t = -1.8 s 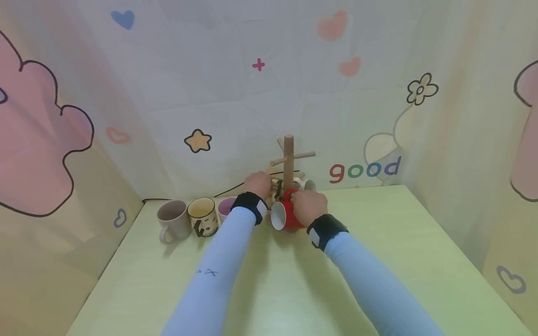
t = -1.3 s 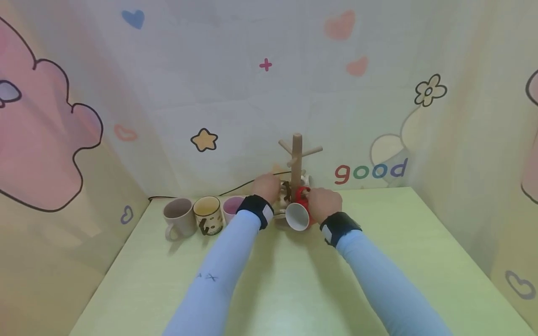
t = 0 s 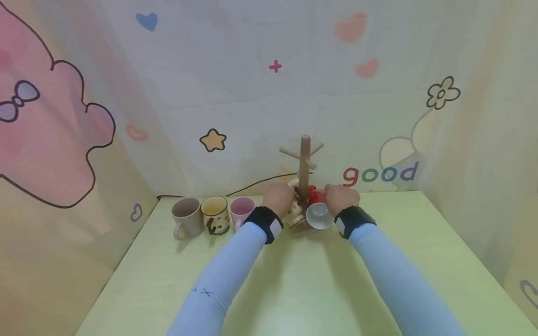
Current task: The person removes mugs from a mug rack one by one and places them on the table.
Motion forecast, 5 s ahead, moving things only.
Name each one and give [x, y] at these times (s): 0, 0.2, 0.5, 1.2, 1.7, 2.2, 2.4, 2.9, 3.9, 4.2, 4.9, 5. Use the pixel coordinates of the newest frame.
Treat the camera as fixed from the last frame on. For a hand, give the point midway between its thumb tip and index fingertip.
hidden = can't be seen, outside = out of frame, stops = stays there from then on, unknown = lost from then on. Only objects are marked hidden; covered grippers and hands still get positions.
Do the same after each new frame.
red mug with white inside: [318, 210] [318, 210] [320, 209] [322, 206] [323, 205] [324, 206] [323, 205] [312, 188] [321, 195] [322, 195] [320, 190] [320, 190]
left hand: [290, 198] [292, 197] [293, 199] [299, 201] [301, 202] [301, 202] [294, 198] [283, 193] stops
right hand: [328, 200] [328, 198] [328, 197] [327, 192] [327, 193] [328, 191] [327, 190] [308, 202] [299, 204] [302, 206] [311, 205] [313, 204]

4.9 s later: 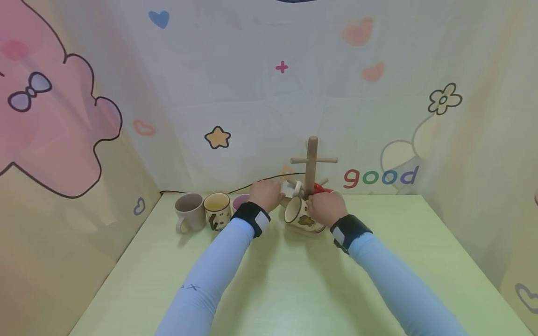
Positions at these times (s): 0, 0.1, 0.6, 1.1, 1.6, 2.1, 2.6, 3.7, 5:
tall cream patterned mug with angular brown handle: [301, 214] [302, 214] [308, 213] [311, 213] [314, 212] [315, 211] [317, 212] [315, 212] [321, 212]
white mug: [290, 190] [290, 190] [294, 193] [294, 194] [295, 196] [295, 197] [291, 202] stops
left hand: [282, 193] [282, 193] [289, 188] [288, 186] [289, 187] [288, 190] [284, 196] [286, 236] [284, 240]
right hand: [313, 204] [315, 204] [319, 204] [322, 202] [325, 199] [328, 193] [337, 205] [320, 211] [324, 211]

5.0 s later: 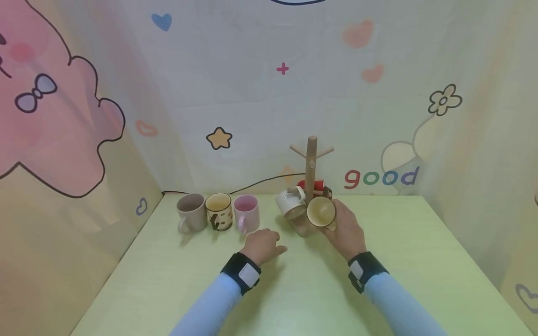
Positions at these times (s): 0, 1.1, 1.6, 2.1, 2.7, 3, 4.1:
tall cream patterned mug with angular brown handle: [322, 212] [330, 245] [317, 278] [316, 284] [318, 281] [314, 273] [250, 241]
left hand: [285, 240] [290, 241] [300, 246] [303, 266] [301, 268] [298, 267] [245, 243]
right hand: [325, 212] [329, 235] [317, 264] [316, 269] [320, 265] [324, 255] [340, 259]

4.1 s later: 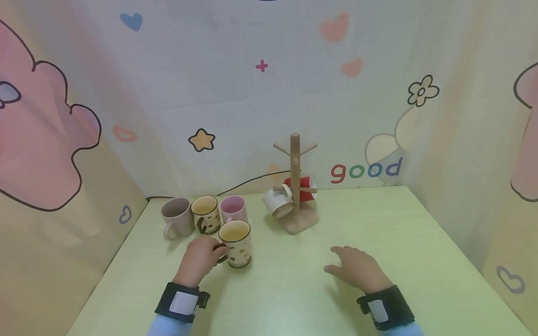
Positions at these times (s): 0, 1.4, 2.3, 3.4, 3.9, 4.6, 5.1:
tall cream patterned mug with angular brown handle: [236, 244] [166, 250] [166, 251] [161, 251] stops
left hand: [233, 245] [170, 260] [169, 257] [204, 231] [236, 226] [267, 200] [279, 191]
right hand: [328, 254] [327, 254] [326, 255] [326, 256] [325, 254] [323, 223] [314, 197]

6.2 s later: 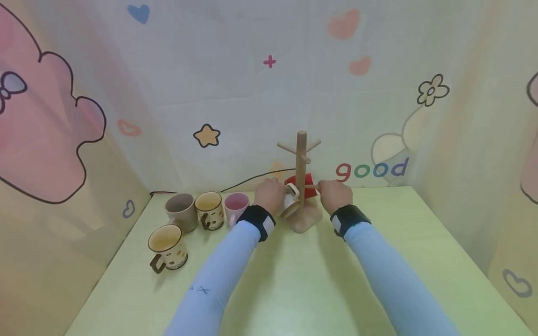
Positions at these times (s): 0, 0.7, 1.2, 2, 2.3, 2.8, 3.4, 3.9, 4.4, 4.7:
red mug with white inside: [306, 186] [297, 184] [293, 182] [288, 183] [290, 183] [289, 186] [289, 188] [289, 188] [288, 193] [288, 194]
white mug: [290, 201] [293, 204] [298, 208] [304, 211] [303, 211] [297, 210] [292, 210] [294, 211] [302, 211] [305, 210]
left hand: [283, 190] [289, 193] [293, 196] [299, 197] [301, 198] [288, 196] [282, 196] [282, 193] [284, 185] [285, 184]
right hand: [320, 190] [321, 187] [321, 184] [321, 181] [320, 183] [304, 193] [299, 201] [305, 202] [309, 203] [313, 200]

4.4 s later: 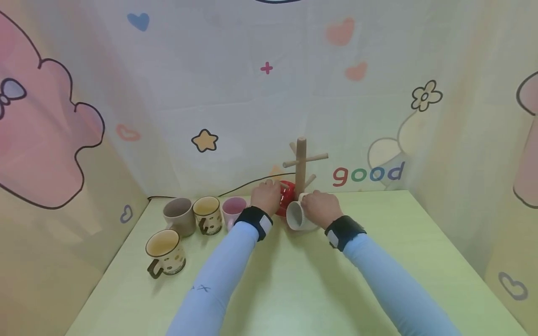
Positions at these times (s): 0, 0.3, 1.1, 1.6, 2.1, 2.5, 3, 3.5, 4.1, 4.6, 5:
white mug: [299, 215] [303, 214] [310, 211] stops
left hand: [281, 189] [282, 188] [284, 193] [285, 195] [285, 196] [284, 198] [281, 209] [281, 229] [278, 241] stops
right hand: [307, 206] [310, 203] [316, 197] [317, 196] [317, 195] [318, 193] [333, 200] [322, 210] [317, 210] stops

